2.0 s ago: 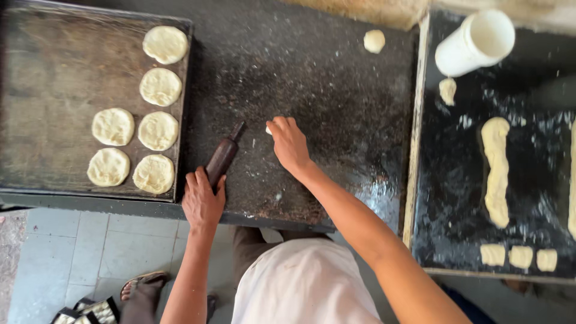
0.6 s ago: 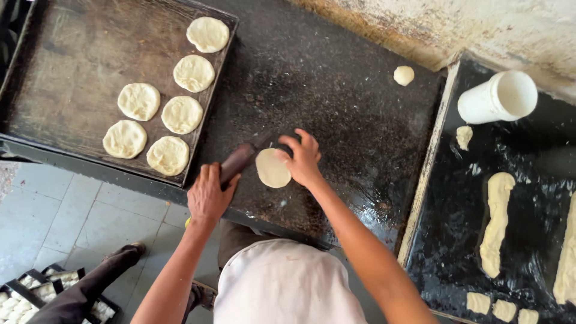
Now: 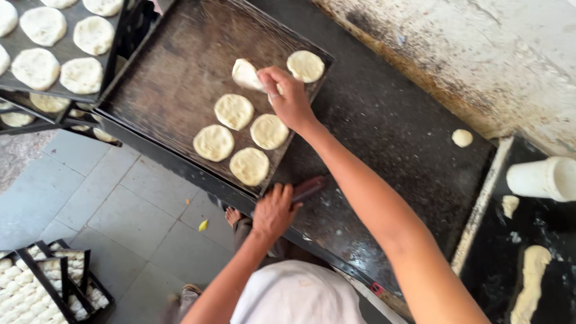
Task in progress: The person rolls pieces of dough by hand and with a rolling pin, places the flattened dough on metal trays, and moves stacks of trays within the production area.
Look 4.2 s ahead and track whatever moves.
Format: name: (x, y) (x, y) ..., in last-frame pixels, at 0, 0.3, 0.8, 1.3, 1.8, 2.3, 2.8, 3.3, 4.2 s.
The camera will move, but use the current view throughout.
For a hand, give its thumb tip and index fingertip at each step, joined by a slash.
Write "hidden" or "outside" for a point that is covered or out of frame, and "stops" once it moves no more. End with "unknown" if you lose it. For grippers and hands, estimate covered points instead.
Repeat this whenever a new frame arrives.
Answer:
dark wooden rolling pin: (304, 191) (297, 193) (308, 182) (308, 179) (311, 177) (313, 172) (345, 174) (324, 159) hidden
round dough piece: (462, 138) (462, 138) (462, 138) (425, 150) (361, 165) (346, 195) (342, 193) (336, 193) hidden
left hand: (301, 205)/(289, 188) (295, 205)/(286, 184) (301, 196)/(290, 177) (306, 191)/(293, 175) (308, 188)/(293, 173) (311, 185)/(297, 174) (352, 171)/(336, 146) (323, 184)/(310, 165) outside
right hand: (266, 81)/(264, 81) (264, 71)/(262, 71) (374, 124)/(378, 118) (431, 158)/(441, 143) (367, 166)/(361, 160) (323, 212)/(342, 186) (373, 155)/(371, 150) (346, 193)/(349, 184) (132, 124)/(111, 119)

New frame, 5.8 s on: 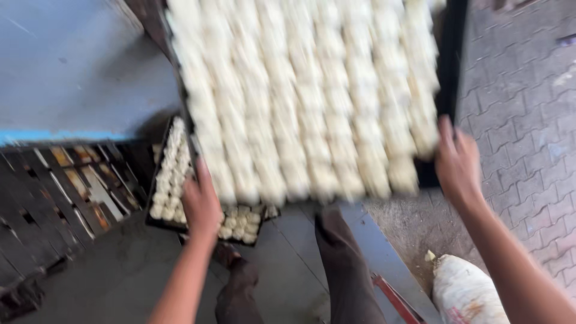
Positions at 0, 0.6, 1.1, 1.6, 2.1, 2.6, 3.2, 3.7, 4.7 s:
black tray of dough balls: (311, 95) outside outside outside outside outside outside outside hidden
black tray of dough balls: (178, 176) (225, 120) (255, 106) (375, 289) (306, 99) outside outside outside hidden
black tray of dough balls: hidden hidden hidden (243, 207) (243, 207) (212, 160) (239, 120) outside (342, 0)
left hand: (202, 168)/(204, 173) (158, 113)/(147, 116) (171, 121)/(169, 134) (264, 318)/outside (177, 201)/(176, 199) (151, 190)/(131, 178) (155, 181)/(158, 187) outside (122, 138)/(113, 116)
right hand: (443, 131)/(436, 145) (317, 121)/(326, 124) (327, 148)/(322, 157) outside/(521, 305) (496, 89)/(502, 80) (304, 175)/(314, 165) (312, 153)/(322, 162) outside (492, 148)/(543, 130)

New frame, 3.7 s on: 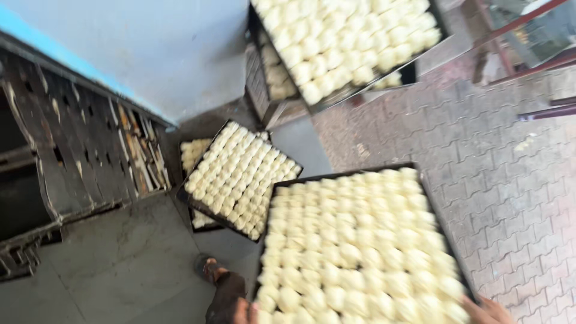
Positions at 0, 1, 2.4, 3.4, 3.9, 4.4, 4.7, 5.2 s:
black tray of dough balls: (360, 261) (321, 27) (321, 27) hidden hidden hidden hidden hidden
black tray of dough balls: (241, 178) (241, 178) (359, 247) outside outside hidden hidden hidden
black metal baking tray: (193, 157) (193, 157) (193, 157) (193, 157) (193, 157) (240, 71) (242, 69) (237, 153)
batch of dough balls: hidden hidden (243, 183) (243, 183) (243, 183) (239, 81) (240, 79) (233, 159)
left hand: (260, 288)/(252, 283) (178, 80)/(170, 68) (266, 270)/(255, 262) (307, 117)/(289, 102) (226, 218)/(218, 214) (195, 123)/(182, 124) (182, 104)/(178, 109) (178, 197)/(168, 199)
right hand: (442, 285)/(439, 294) (395, 105)/(415, 97) (425, 247)/(420, 261) (474, 91)/(487, 85) (346, 184)/(345, 183) (300, 108)/(308, 106) (302, 107)/(304, 113) (303, 133)/(316, 144)

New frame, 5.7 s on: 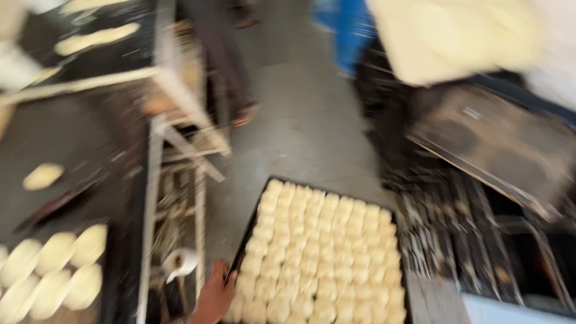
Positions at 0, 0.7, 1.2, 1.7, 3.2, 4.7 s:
black metal baking tray: (322, 265) (188, 267) outside outside stops
batch of dough balls: (322, 265) (188, 266) outside outside stops
small two-lobed dough lump: (43, 176) (43, 176) (43, 176) (43, 176) (43, 176) (116, 1)
left hand: (233, 270)/(224, 259) outside outside unknown
right hand: (400, 282)/(398, 297) (265, 192)/(289, 198) (84, 249)/(107, 237) (42, 87)/(37, 83) outside (106, 14)/outside

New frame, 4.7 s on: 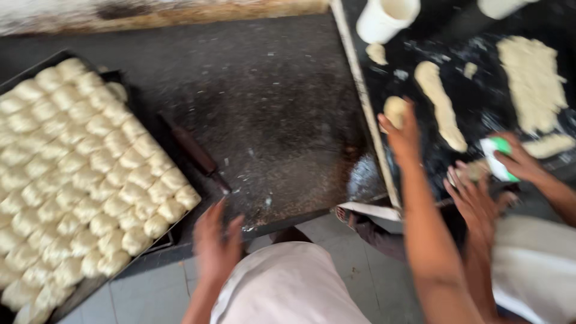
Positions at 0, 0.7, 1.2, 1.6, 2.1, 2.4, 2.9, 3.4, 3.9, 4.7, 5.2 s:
dark wooden rolling pin: (194, 151) (215, 110) outside outside (69, 262) (228, 236) (153, 247) (200, 176) (160, 156) (155, 213) outside
black metal baking tray: (76, 184) (76, 184) (76, 184) (68, 194) (176, 200) (321, 162) (276, 108) (262, 91) (265, 90) (218, 65) outside
batch of dough balls: (76, 184) (76, 184) (76, 184) (69, 194) (176, 200) (321, 160) (308, 129) (297, 103) (288, 82) stops
left hand: (231, 227)/(208, 206) (220, 150)/(219, 141) outside outside (86, 255)/(81, 260) (242, 235)/(237, 235) (182, 237)/(169, 232) (219, 180)/(209, 175) (188, 162)/(180, 160) (179, 208)/(171, 207) outside
right hand: (380, 116)/(399, 100) (228, 58)/(219, 50) (93, 199)/(73, 172) (148, 132)/(161, 136) (265, 159)/(278, 172) (414, 145)/(416, 142) (311, 201)/(299, 169) (347, 134)/(358, 133) (367, 126)/(364, 136) (320, 89)/(322, 83) (131, 127)/(115, 112)

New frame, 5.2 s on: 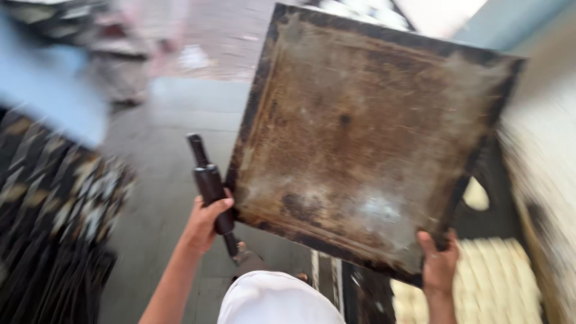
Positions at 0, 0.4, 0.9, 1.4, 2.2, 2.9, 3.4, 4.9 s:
dark wooden rolling pin: (214, 196) (15, 262) outside outside (137, 203) (357, 313) outside outside
black metal baking tray: (364, 140) (42, 104) outside outside hidden hidden hidden hidden
left hand: (229, 201)/(229, 199) (83, 243)/(80, 237) outside outside (148, 222)/(147, 211) (329, 301)/(340, 275) outside outside
right hand: (421, 234)/(429, 224) (178, 134)/(184, 103) outside outside (326, 231)/(332, 229) outside outside outside

